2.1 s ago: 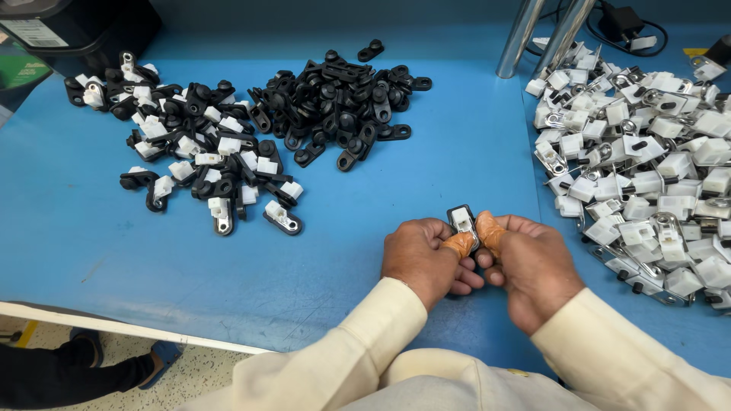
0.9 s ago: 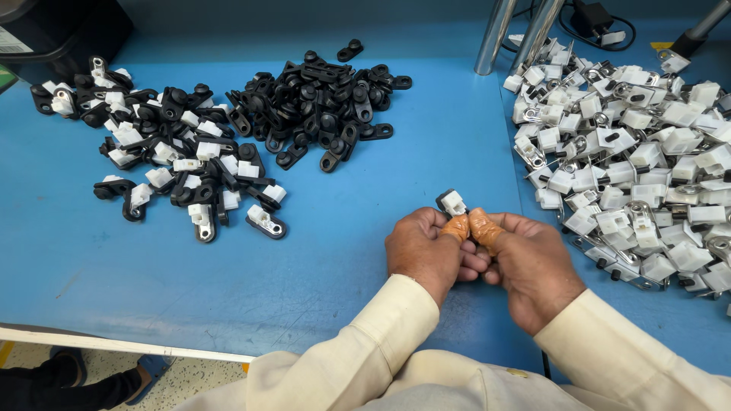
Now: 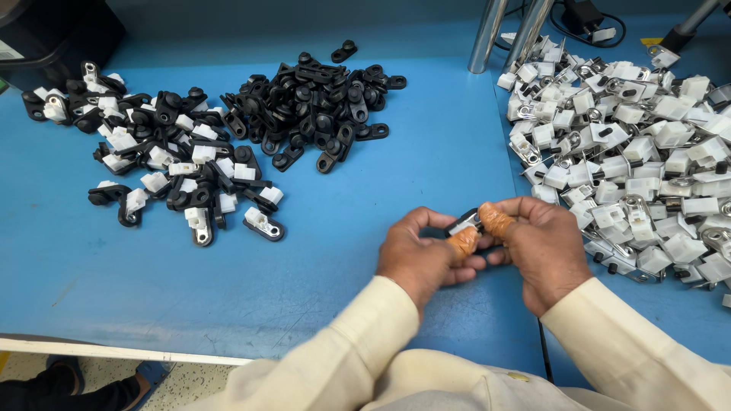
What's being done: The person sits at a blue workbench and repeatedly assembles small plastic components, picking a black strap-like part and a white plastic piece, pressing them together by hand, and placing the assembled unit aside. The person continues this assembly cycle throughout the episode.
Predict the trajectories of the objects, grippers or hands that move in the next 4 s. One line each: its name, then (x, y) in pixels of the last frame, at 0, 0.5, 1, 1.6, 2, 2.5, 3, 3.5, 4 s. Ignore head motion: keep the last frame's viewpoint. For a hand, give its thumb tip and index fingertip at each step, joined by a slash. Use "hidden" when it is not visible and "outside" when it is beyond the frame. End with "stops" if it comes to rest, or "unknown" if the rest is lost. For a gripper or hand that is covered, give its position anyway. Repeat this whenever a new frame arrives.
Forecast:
black strap with white clip: (466, 224) (461, 213) (454, 210) (454, 211) (441, 221) (426, 224) (271, 220) (267, 190) (267, 190)
black rubber strap: (330, 156) (330, 156) (330, 156) (330, 156) (330, 156) (330, 156) (330, 156) (330, 156) (351, 149)
white plastic piece with metal tab: hidden hidden hidden hidden hidden (512, 203) (518, 185) (430, 202) (441, 207)
left hand: (459, 244)/(455, 223) (462, 222)/(454, 221) (450, 218)/(452, 217) (449, 225)/(447, 219) (439, 225)/(438, 225) (425, 235)/(423, 218) (256, 223)/(266, 197) (286, 168)/(278, 153) (341, 176)/(329, 158)
right hand: (486, 210)/(486, 216) (479, 207)/(479, 220) (489, 212)/(470, 220) (473, 218)/(466, 225) (469, 223)/(465, 209) (458, 221)/(448, 218) (508, 199)/(530, 166) (431, 213)/(430, 188) (434, 227)/(439, 199)

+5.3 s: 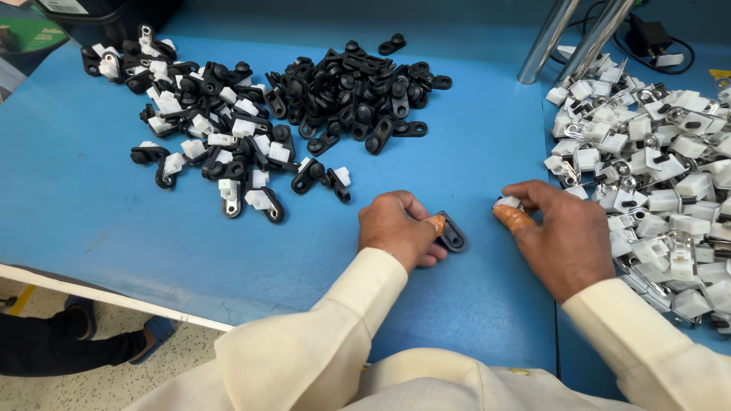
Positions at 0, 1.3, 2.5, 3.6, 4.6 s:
black rubber strap: (449, 232) (478, 240) (468, 220) (479, 223) (469, 223)
white plastic piece with metal tab: (508, 204) (491, 213) (484, 206) (494, 206) (471, 208)
left hand: (441, 220)/(430, 225) (459, 226)/(459, 241) (468, 234)/(462, 238) (481, 222)/(471, 231) (460, 231)/(469, 231)
right hand: (503, 215)/(511, 195) (493, 228)/(497, 198) (502, 222)/(482, 194) (504, 212)/(493, 209) (499, 199)/(501, 229)

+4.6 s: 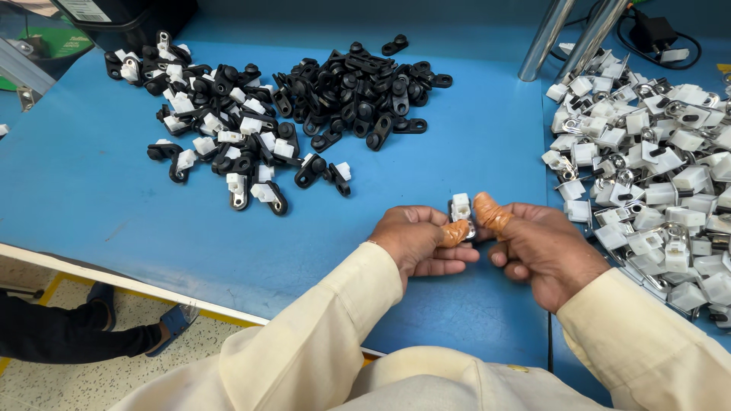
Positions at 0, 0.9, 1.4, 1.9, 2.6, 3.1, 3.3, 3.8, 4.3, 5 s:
black rubber strap: (463, 223) (466, 215) (465, 217) (466, 223) (483, 236) (483, 226) (484, 217) (485, 210) (479, 224) (483, 221)
white plastic piece with metal tab: (460, 210) (468, 207) (468, 209) (469, 216) (482, 235) (484, 224) (484, 215) (485, 209) (482, 224) (487, 218)
left hand: (451, 229)/(459, 229) (464, 227)/(467, 227) (467, 227)/(464, 229) (467, 238)/(460, 224) (465, 247)/(468, 230) (471, 244)/(471, 231) (468, 232)/(472, 224) (471, 233)/(477, 222) (473, 244)/(472, 230) (476, 261)/(456, 212)
right hand: (485, 202)/(487, 228) (486, 218)/(480, 229) (487, 218)/(481, 227) (495, 229)/(485, 235) (518, 213)/(506, 237) (532, 229)/(511, 223) (508, 227)/(499, 228) (509, 221)/(495, 213) (502, 198)/(495, 215) (507, 209)/(500, 217)

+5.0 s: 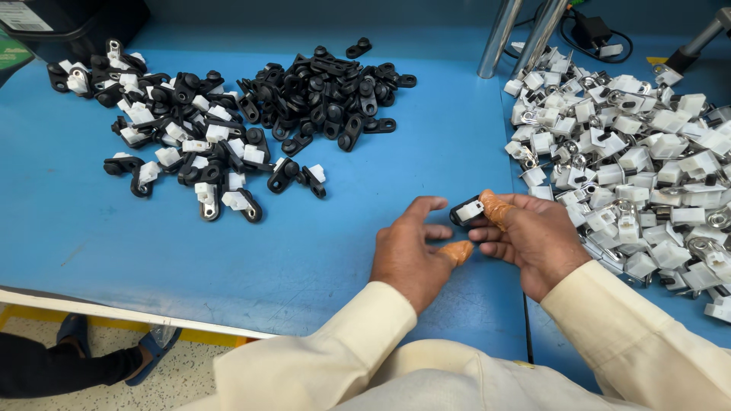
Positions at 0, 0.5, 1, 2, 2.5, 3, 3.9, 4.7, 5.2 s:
black rubber strap: (467, 213) (447, 218) (292, 211) hidden hidden hidden hidden hidden hidden
white plastic piece with metal tab: (471, 210) (449, 215) (282, 210) hidden hidden hidden hidden hidden hidden
black rubber strap: (349, 132) (349, 132) (349, 132) (349, 132) (390, 184) (452, 222) (450, 216) (451, 214) (450, 209)
white plastic piece with metal tab: (541, 194) (541, 194) (534, 186) (452, 200) (475, 204) (478, 198) (459, 201) (456, 197) (457, 192)
left hand: (466, 251)/(442, 206) (435, 234)/(439, 214) (270, 220)/(280, 182) (349, 146)/(326, 122) (376, 175)/(383, 170) (444, 196)/(445, 195) (435, 204)/(422, 217) (431, 196)/(438, 195) (443, 208)/(439, 206)
right hand: (488, 200)/(482, 209) (468, 207)/(462, 213) (514, 204)/(523, 179) (454, 208)/(453, 179) (472, 211)/(474, 180) (480, 206)/(479, 183) (463, 207)/(467, 184) (456, 201)/(455, 171) (479, 201)/(453, 180)

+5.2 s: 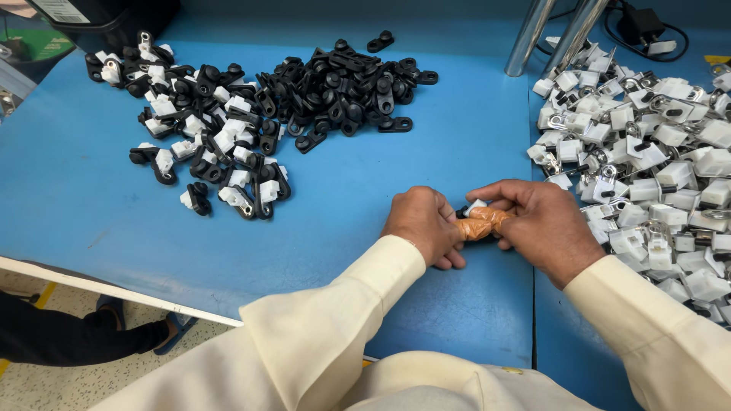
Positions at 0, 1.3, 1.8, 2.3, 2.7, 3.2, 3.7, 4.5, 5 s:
black rubber strap: (468, 220) (470, 216) (476, 224) (460, 219) (461, 218) (455, 217) (458, 205) (441, 220) (421, 226)
white plastic piece with metal tab: (476, 208) (477, 211) (467, 210) (458, 208) (459, 208) (453, 207) (457, 197) (444, 216) (429, 231)
left hand: (457, 230)/(453, 227) (472, 233)/(462, 238) (463, 219)/(469, 220) (458, 224)/(460, 234) (467, 227)/(462, 233) (455, 226)/(454, 235) (461, 214)/(459, 222) (448, 226)/(440, 198) (432, 241)/(426, 229)
right hand: (497, 225)/(471, 199) (487, 208)/(477, 203) (469, 197)/(485, 205) (476, 190)/(473, 218) (478, 204)/(478, 230) (483, 195)/(469, 217) (501, 197)/(482, 214) (471, 224)/(468, 229) (458, 210)/(455, 225)

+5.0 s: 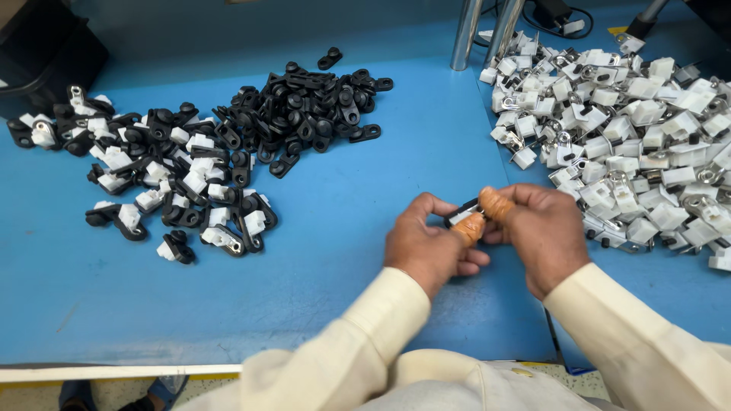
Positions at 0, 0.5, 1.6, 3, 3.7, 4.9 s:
black rubber strap: (464, 212) (430, 215) (400, 192) (291, 212) stops
white plastic piece with metal tab: (463, 217) (433, 218) (408, 190) (288, 208) stops
black rubber strap: hidden hidden (219, 150) (258, 121) (406, 172) (448, 170)
white plastic piece with metal tab: hidden hidden (476, 143) (514, 116) (467, 137) (475, 132)
left hand: (471, 224)/(460, 216) (431, 229)/(423, 216) (390, 219)/(377, 184) (261, 141)/(254, 130) (394, 170)/(402, 166) (433, 172)/(430, 165)
right hand: (484, 194)/(481, 207) (452, 196)/(449, 207) (433, 199)/(416, 190) (521, 140)/(511, 113) (471, 144)/(464, 112) (470, 143)/(477, 118)

